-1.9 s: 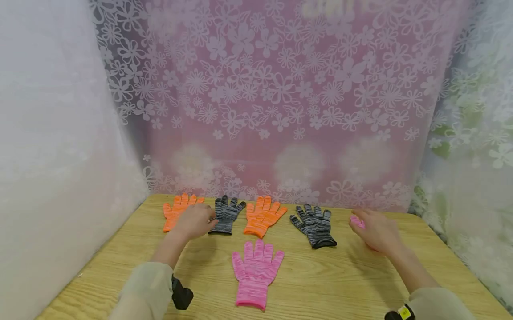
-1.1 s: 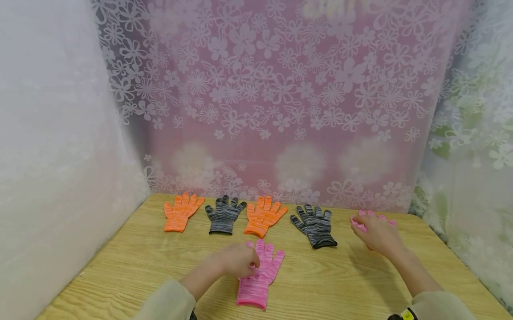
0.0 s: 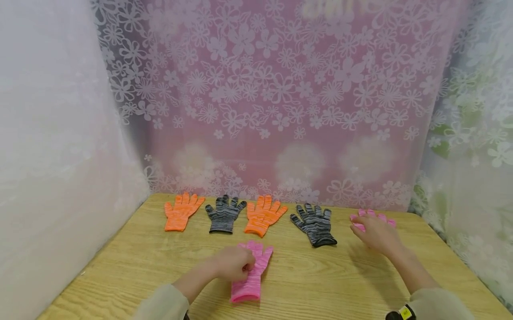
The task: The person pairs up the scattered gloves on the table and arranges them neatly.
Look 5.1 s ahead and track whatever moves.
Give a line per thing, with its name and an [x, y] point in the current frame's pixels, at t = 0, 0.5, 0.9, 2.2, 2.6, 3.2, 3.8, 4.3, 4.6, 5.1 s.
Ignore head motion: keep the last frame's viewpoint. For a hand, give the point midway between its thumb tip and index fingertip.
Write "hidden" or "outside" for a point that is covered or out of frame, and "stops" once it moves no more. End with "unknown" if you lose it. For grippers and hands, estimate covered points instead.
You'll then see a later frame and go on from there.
pink knit glove: [252, 272] [231, 254] [219, 246] [199, 244] [192, 257] [189, 260] [189, 258] [193, 265] [197, 269] [202, 272]
pink knit glove: [370, 225] [370, 225] [370, 225] hidden hidden [371, 238] [366, 218] [327, 214] [300, 222] [269, 235]
left hand: [250, 270] [234, 248] [225, 240] [202, 237] [197, 248] [193, 252] [194, 250] [194, 258] [197, 265] [200, 273]
right hand: [355, 223] [365, 222] [377, 216] unknown

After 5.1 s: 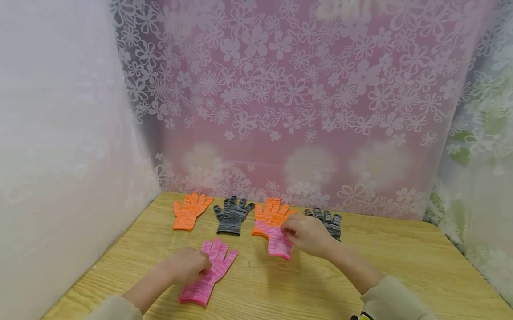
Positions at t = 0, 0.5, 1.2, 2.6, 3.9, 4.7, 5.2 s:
pink knit glove: [278, 240] [252, 246] [221, 258] [205, 271] [205, 270] stops
left hand: [207, 273] [203, 264] [193, 265] [191, 261] [200, 257] stops
right hand: [289, 233] [262, 237] [234, 249] [212, 276] [206, 299] [206, 306] [219, 302]

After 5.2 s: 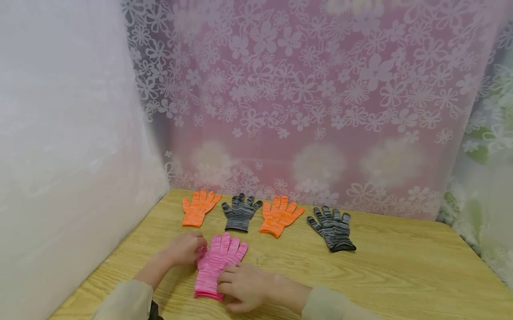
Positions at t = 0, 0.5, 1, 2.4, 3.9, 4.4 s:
left hand: [210, 250] [210, 250] [207, 249] [214, 265] [223, 241] [221, 240]

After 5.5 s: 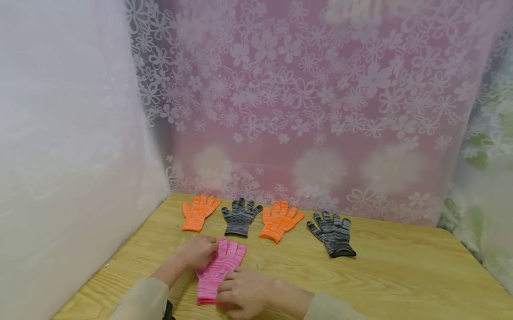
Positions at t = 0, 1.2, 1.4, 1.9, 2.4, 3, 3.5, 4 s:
left hand: [221, 252] [229, 252] [227, 254] [226, 247] [227, 244] [224, 243] [228, 248] [231, 246]

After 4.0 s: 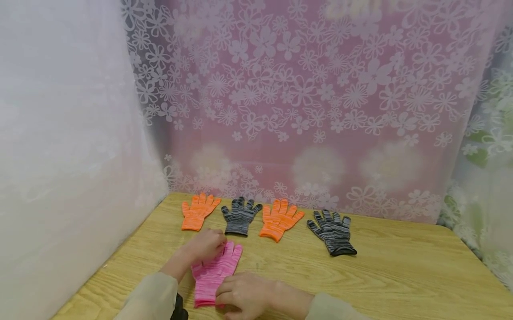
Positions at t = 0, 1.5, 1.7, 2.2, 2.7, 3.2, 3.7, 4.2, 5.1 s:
left hand: [231, 246] [236, 243] [236, 242] [235, 243] [235, 253] stops

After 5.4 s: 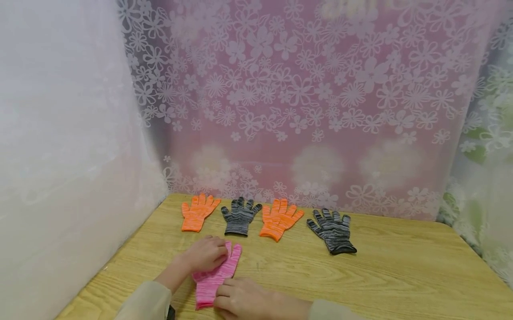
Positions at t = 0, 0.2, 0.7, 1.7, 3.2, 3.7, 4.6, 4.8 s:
left hand: [232, 257] [230, 260] [224, 264] [222, 274] [220, 273] [221, 273] [233, 250] [233, 250]
right hand: [222, 308] [223, 309] [225, 309] [242, 247] [221, 308] stops

